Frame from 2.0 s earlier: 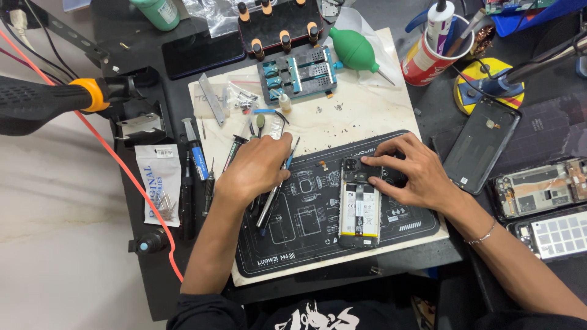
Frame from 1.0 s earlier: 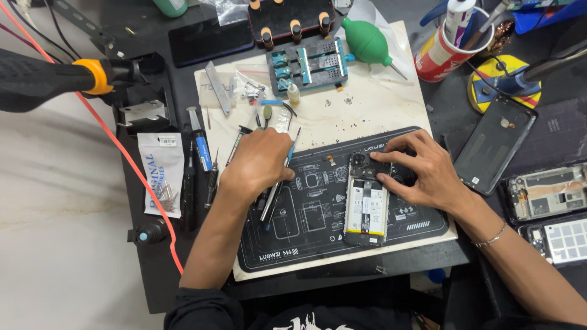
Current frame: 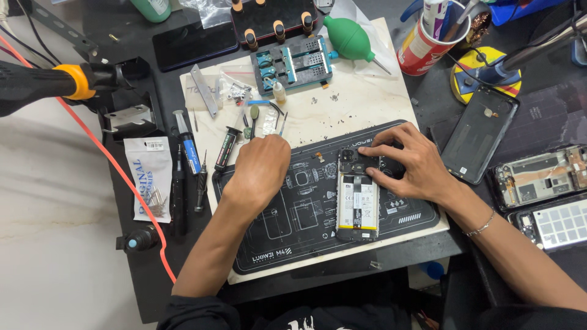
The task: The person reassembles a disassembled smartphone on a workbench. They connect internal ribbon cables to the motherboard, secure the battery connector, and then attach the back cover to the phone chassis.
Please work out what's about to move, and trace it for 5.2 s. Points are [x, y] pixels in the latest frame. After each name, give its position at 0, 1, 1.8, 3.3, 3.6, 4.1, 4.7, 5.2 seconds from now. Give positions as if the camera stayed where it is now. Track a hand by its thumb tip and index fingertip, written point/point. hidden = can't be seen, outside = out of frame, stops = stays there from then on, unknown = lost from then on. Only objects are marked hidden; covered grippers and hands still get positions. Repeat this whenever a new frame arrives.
precision screwdriver with blue band: [281, 131] [291, 127] [300, 124] [287, 118] [282, 129] [287, 138] [315, 149] [316, 152]
left hand: [276, 156]/[274, 159] [283, 138]/[280, 140] [295, 130]/[287, 127] [282, 125]/[273, 124] [278, 135]/[276, 130] [281, 141]/[279, 136] [304, 152]/[306, 146] [307, 157]/[304, 151]

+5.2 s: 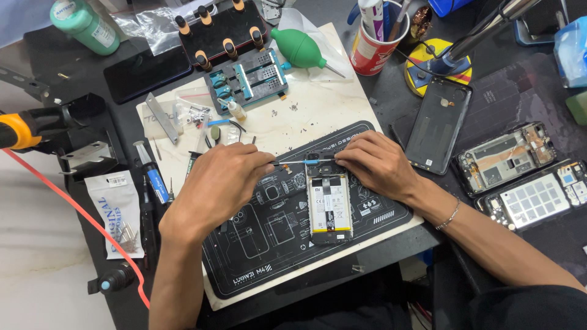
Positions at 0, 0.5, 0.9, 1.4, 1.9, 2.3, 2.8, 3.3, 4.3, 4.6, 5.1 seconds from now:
precision screwdriver with blue band: [279, 163] [280, 165] [282, 166] [269, 167] [255, 170] [284, 160] [292, 153] [308, 155] hidden hidden hidden
left hand: [271, 169]/[268, 163] [273, 171]/[271, 163] [279, 174]/[273, 166] [273, 175]/[272, 167] [266, 175]/[257, 168] [291, 157]/[272, 163] [299, 151]/[280, 155] [306, 151]/[288, 156] [327, 162]/[317, 134] [318, 188]/[347, 134] [320, 188]/[348, 127]
right hand: [340, 164]/[340, 156] [340, 163]/[341, 155] [341, 162]/[342, 154] [336, 168]/[340, 146] [332, 194]/[320, 176] [332, 195]/[326, 178] [332, 197]/[327, 179] [332, 196]/[327, 179] [333, 195]/[327, 177] [335, 194]/[328, 174] [338, 199]/[328, 172]

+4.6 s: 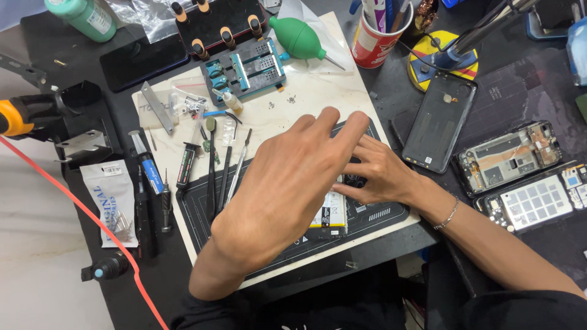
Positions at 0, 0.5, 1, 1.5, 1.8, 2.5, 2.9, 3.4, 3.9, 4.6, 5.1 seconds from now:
opened smartphone with exposed white battery: [330, 202] [330, 202] [330, 202] [323, 196] [327, 183] stops
left hand: [316, 184]/[347, 129] [318, 184]/[349, 122] [303, 148]/[306, 116] [316, 149]/[323, 121] [319, 148]/[331, 111] [313, 152]/[325, 118] [324, 146]/[345, 91] [322, 156]/[358, 81] [322, 139]/[348, 76] [265, 102]/[264, 85] [268, 103]/[269, 86]
right hand: [334, 189]/[328, 169] [337, 194]/[327, 166] [334, 245]/[326, 167] [335, 243]/[328, 168] [330, 225]/[333, 160] [325, 196]/[331, 162] [324, 195]/[329, 155] [325, 196]/[328, 160] [324, 193]/[326, 159] [325, 195]/[317, 146] [325, 194]/[324, 150]

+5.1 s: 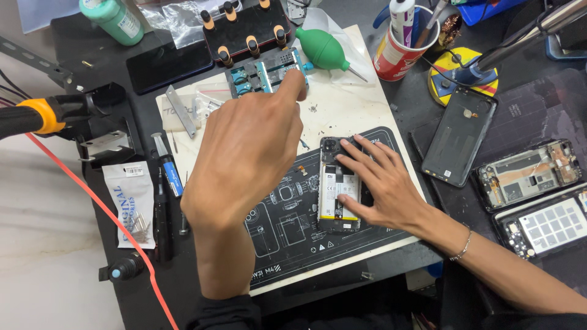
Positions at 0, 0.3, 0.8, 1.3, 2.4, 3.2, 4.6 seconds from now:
precision screwdriver with blue band: [302, 140] [329, 148] [351, 155] [350, 153] [360, 140] [354, 145] [350, 148]
left hand: [293, 109]/[294, 93] [319, 117]/[321, 109] [349, 126]/[346, 119] [346, 123]/[343, 116] [356, 116]/[350, 111] [343, 130]/[339, 123] [346, 119]/[336, 116]
right hand: [339, 200]/[340, 156] [352, 178]/[356, 152] [355, 175]/[356, 163] [357, 174]/[356, 164] [372, 157]/[369, 151] [373, 157]/[372, 151] [363, 169]/[363, 148]

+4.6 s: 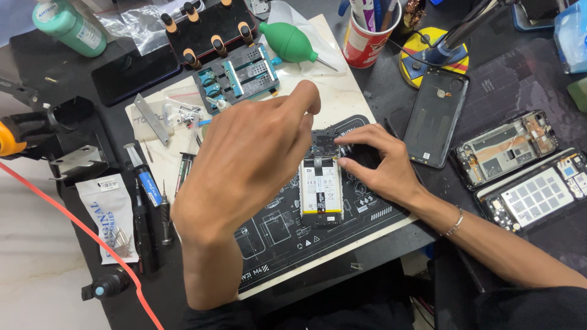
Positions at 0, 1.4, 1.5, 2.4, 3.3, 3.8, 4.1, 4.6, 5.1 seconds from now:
left hand: [307, 116]/[297, 113] [317, 140]/[332, 96] [314, 143]/[336, 94] [330, 147]/[329, 122] [329, 143]/[342, 105] [334, 148]/[349, 116] [328, 152]/[363, 101] [325, 140]/[345, 99] [327, 131]/[350, 83]
right hand: [340, 163]/[338, 143] [341, 167]/[337, 159] [341, 168]/[337, 160] [343, 165]/[346, 152] [347, 152]/[347, 147] [349, 151]/[349, 143] stops

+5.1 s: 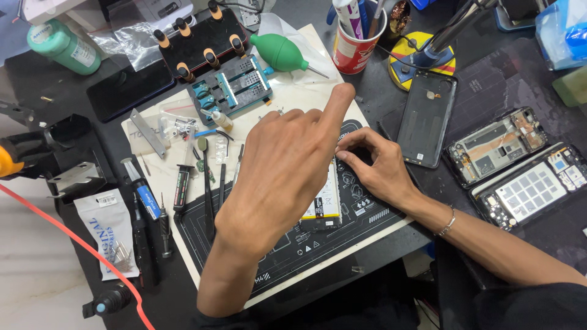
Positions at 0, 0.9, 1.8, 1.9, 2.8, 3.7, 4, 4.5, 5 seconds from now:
precision screwdriver with blue band: hidden [323, 143] [318, 149] [319, 148] [318, 150] [317, 152] [315, 150] [308, 141] [308, 134]
left hand: [317, 137]/[337, 91] [306, 113]/[306, 100] [304, 120]/[306, 106] [303, 121]/[305, 109] [305, 121]/[306, 105] [305, 119]/[304, 105] [313, 119]/[306, 105] [311, 122]/[303, 106] [307, 117]/[297, 110]
right hand: [340, 153]/[341, 144] [338, 159]/[340, 144] [336, 160]/[336, 143] [336, 162]/[336, 143] [336, 163]/[333, 143] [335, 167]/[330, 146] [337, 165]/[335, 143] [341, 158]/[344, 132] [349, 148]/[356, 120]

